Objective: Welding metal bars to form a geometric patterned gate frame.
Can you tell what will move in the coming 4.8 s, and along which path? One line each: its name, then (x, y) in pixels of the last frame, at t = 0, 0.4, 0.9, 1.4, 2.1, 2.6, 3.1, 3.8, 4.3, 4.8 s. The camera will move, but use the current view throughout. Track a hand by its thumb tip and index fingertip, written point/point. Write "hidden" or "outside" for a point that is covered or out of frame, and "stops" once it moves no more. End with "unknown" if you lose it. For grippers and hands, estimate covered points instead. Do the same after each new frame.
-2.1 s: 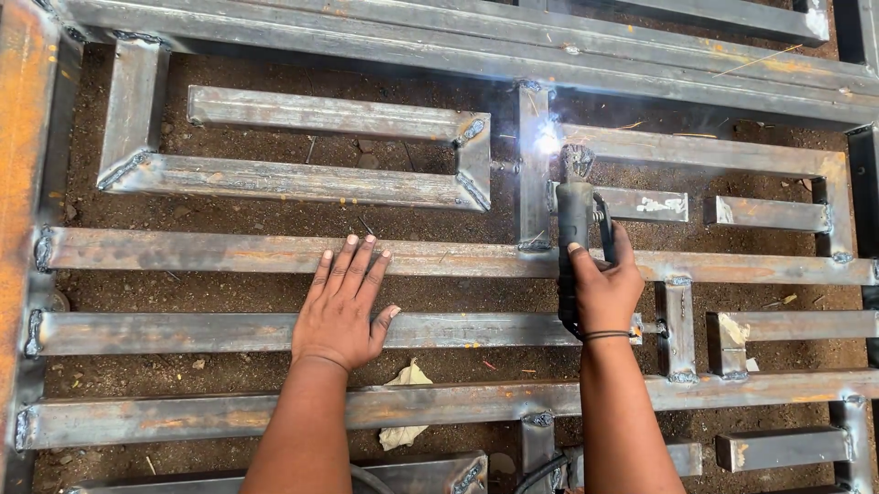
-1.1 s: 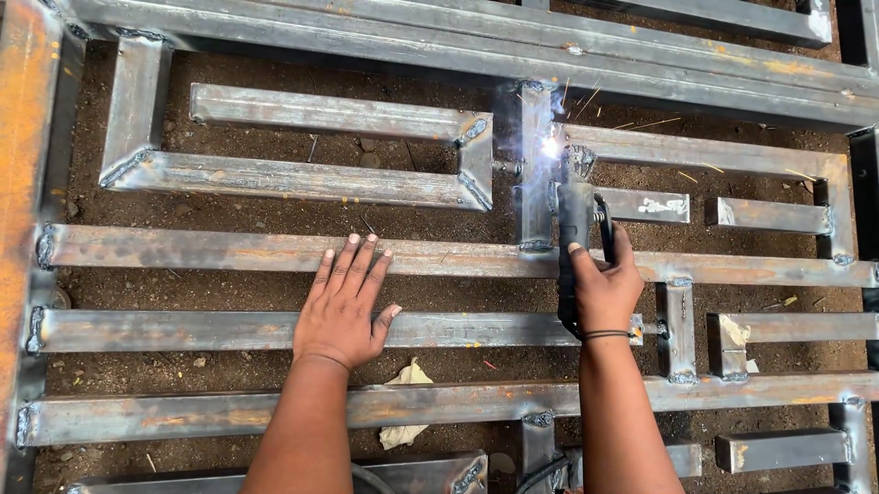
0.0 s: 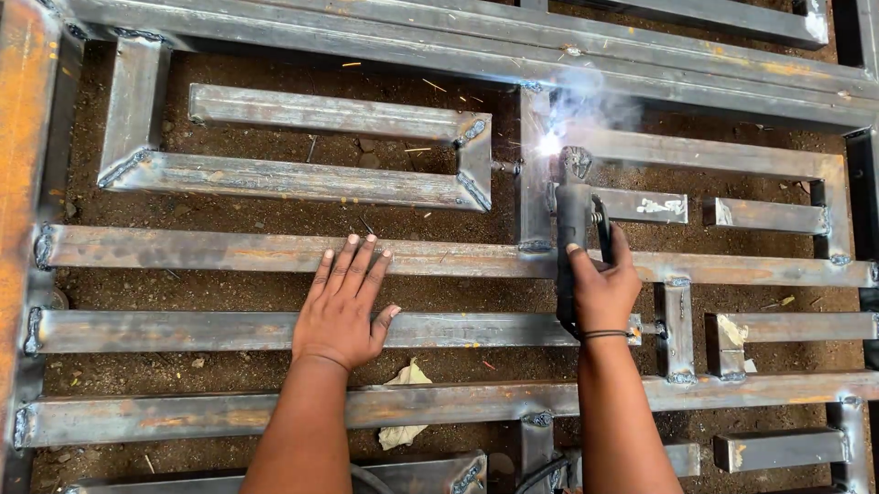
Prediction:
black welding electrode holder: (575, 232) (584, 229) (576, 226) (576, 228) (576, 228) (574, 228) (574, 225) (573, 218) (576, 215) (577, 212)
right hand: (575, 248)/(613, 228) (580, 248)/(620, 227) (576, 242)/(612, 220) (574, 244)/(606, 221) (574, 243)/(611, 221) (574, 243)/(614, 220) (575, 240)/(614, 218) (572, 233)/(610, 210) (577, 231)/(616, 210) (577, 229)/(609, 204)

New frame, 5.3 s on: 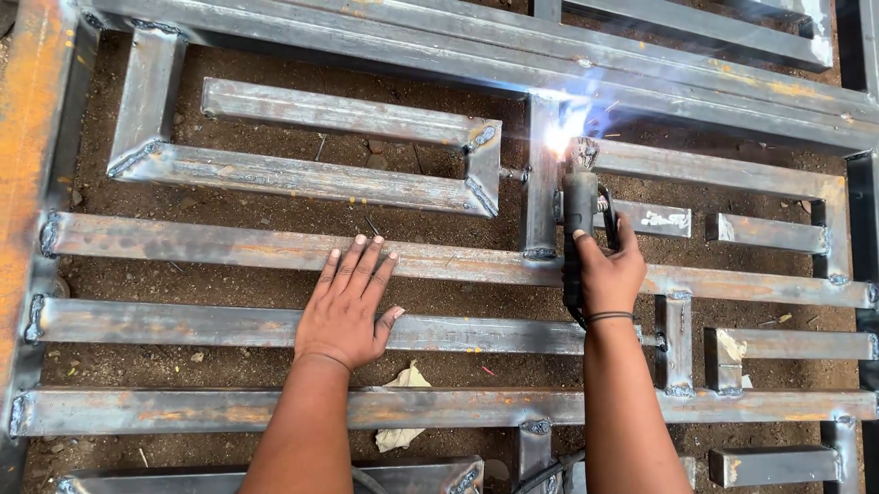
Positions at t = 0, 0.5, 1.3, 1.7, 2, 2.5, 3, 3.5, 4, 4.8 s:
right hand: (581, 235)/(614, 214) (588, 224)/(623, 202) (583, 224)/(612, 203) (581, 227)/(611, 203) (587, 214)/(622, 192) (585, 217)/(613, 196) (584, 223)/(617, 203) (577, 226)/(608, 205) (583, 223)/(616, 202) (578, 226)/(602, 205)

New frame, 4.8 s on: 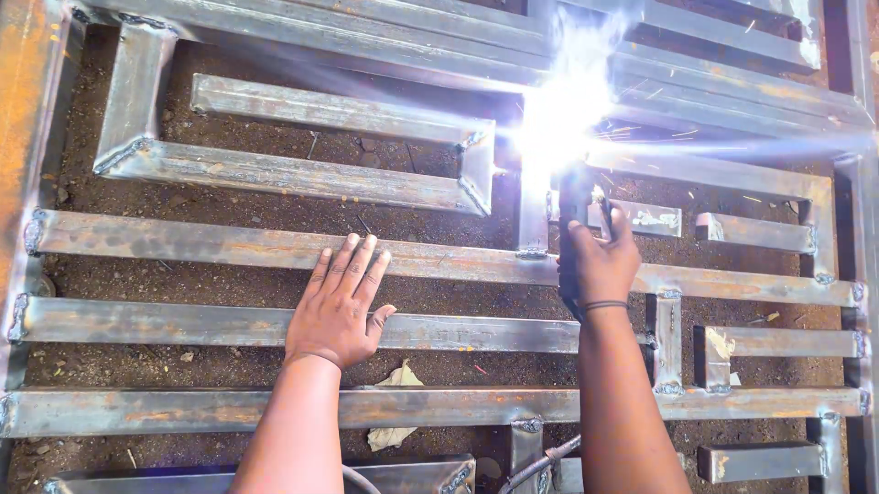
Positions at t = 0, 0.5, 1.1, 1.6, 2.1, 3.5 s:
black welding electrode holder: (575, 214) (571, 216) (573, 217) (577, 213) (613, 274) (703, 304)
right hand: (574, 223)/(598, 201) (571, 226)/(604, 205) (573, 228)/(601, 206) (578, 225)/(610, 203) (607, 292)/(598, 291) (711, 335)/(736, 313)

